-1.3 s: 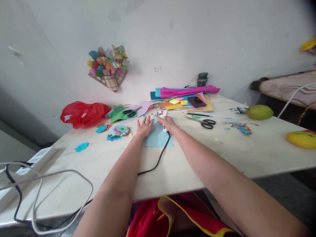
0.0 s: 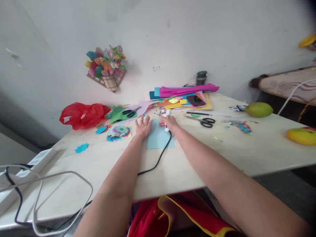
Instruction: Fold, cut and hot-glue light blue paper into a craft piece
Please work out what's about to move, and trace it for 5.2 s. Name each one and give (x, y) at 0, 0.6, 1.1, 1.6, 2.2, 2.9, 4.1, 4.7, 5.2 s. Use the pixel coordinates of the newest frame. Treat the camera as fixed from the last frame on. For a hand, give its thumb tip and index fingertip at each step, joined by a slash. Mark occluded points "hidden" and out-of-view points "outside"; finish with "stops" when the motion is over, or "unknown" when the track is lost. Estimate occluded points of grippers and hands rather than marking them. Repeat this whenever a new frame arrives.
left hand: (150, 123)/(151, 118) (151, 123)/(153, 118) (143, 121)/(138, 117) (145, 120)/(146, 126) (151, 124)/(151, 125) (150, 124)/(151, 122) (154, 127)/(152, 123) (153, 126)/(151, 120) (152, 128)/(151, 125)

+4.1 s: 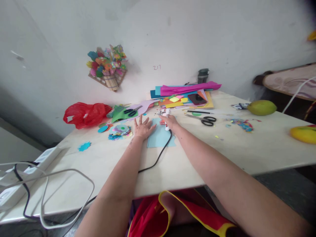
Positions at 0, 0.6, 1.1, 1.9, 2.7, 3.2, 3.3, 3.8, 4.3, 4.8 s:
left hand: (155, 126)/(153, 122) (154, 125)/(152, 119) (153, 127)/(152, 124) (158, 129)/(155, 125) (155, 132)/(152, 125) (157, 130)/(153, 124) (158, 130)/(154, 124) (149, 130)/(150, 125) (148, 128)/(151, 125) (150, 126)/(150, 118)

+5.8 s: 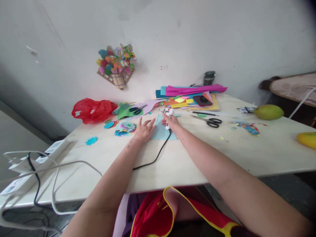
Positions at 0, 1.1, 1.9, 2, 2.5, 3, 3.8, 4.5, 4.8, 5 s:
left hand: (155, 126)/(156, 118) (147, 125)/(145, 125) (155, 129)/(157, 127) (157, 130)/(157, 128) (156, 128)/(156, 125) (155, 128)/(156, 128) (153, 128)/(149, 122) (153, 128)/(151, 121) (154, 127)/(151, 121) (154, 129)/(154, 123)

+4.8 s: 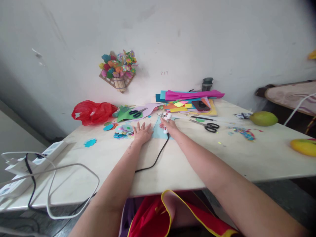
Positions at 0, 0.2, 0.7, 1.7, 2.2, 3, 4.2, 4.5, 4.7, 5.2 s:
light blue paper sheet: (161, 130) (161, 130) (161, 132) (162, 137) stops
left hand: (153, 131)/(150, 124) (153, 132)/(153, 127) (155, 133)/(155, 128) (155, 133)/(155, 126) (156, 128)/(154, 122) (151, 119)/(150, 122) (152, 119)/(149, 121) (152, 120)/(150, 123) (155, 122)/(154, 123) (156, 122)/(155, 124)
right hand: (160, 118)/(161, 121) (160, 118)/(161, 121) (160, 119)/(162, 122) (160, 118)/(160, 121) (159, 119)/(160, 122) (160, 118)/(161, 121) (163, 115)/(163, 119) (162, 115)/(162, 118) (163, 114)/(162, 118) (164, 112)/(163, 118)

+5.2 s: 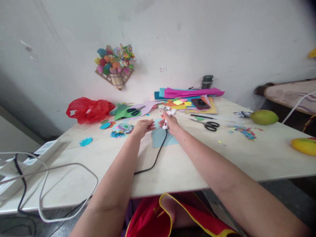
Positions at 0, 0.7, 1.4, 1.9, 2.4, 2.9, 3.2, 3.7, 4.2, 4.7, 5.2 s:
white hot glue gun: (167, 114) (161, 116) (152, 109) (145, 119) (142, 119) (144, 118) stops
left hand: (154, 120)/(153, 123) (149, 120)/(148, 122) (140, 119)/(138, 121) (133, 119)/(134, 120) (137, 120)/(138, 120) (144, 116)/(152, 118) (151, 116)/(157, 118) (151, 116)/(158, 117) (150, 117)/(159, 118) (151, 117)/(161, 119) (151, 117)/(162, 117)
right hand: (163, 110)/(162, 116) (161, 115)/(158, 116) (148, 114)/(149, 114) (144, 123)/(143, 120) (145, 119)/(146, 117) (156, 116)/(155, 118) unknown

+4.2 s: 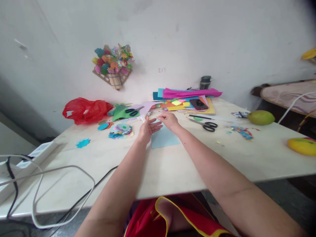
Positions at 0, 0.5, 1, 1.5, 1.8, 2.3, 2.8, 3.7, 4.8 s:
left hand: (148, 117)/(157, 119) (150, 117)/(160, 119) (150, 117)/(161, 118) (154, 119)/(160, 121) (153, 120)/(159, 120) (154, 119)/(160, 120) (155, 120)/(161, 119) (151, 128)/(154, 127) (151, 131)/(152, 130)
right hand: (159, 117)/(158, 118) (158, 119)/(157, 120) (160, 119)/(159, 119) (162, 115)/(161, 116) (159, 118)/(158, 119) (159, 120)/(159, 121) (161, 119)/(159, 119) (181, 107)/(179, 110) (177, 114)/(178, 117)

